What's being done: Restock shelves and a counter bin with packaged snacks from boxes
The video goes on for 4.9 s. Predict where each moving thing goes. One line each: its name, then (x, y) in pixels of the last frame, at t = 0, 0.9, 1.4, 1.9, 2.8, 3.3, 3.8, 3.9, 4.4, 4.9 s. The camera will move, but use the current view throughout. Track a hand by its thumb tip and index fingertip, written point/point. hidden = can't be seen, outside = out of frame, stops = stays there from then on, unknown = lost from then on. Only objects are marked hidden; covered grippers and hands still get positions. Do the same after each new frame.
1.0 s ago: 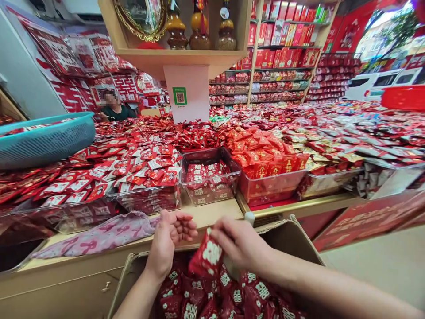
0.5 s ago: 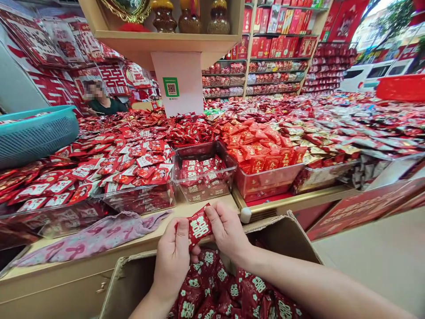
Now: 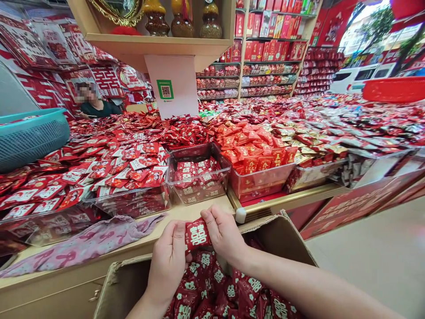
red snack packet with white double-happiness symbol: (197, 235) (195, 234) (198, 230) (200, 238) (203, 168) hidden hidden hidden hidden hidden
left hand: (185, 224)/(190, 232) (203, 248)/(192, 215) (194, 230)/(187, 208) (194, 239)/(187, 212) (183, 223)/(184, 218) (184, 225)/(186, 220) (185, 225)/(186, 220) stops
right hand: (203, 212)/(208, 226) (204, 210)/(208, 224) (206, 206)/(210, 221) (203, 227)/(204, 233) (217, 175)/(215, 175) (210, 174)/(206, 177) (200, 175)/(202, 173) (195, 172)/(192, 169) (180, 166)/(181, 166) (178, 161)/(181, 159)

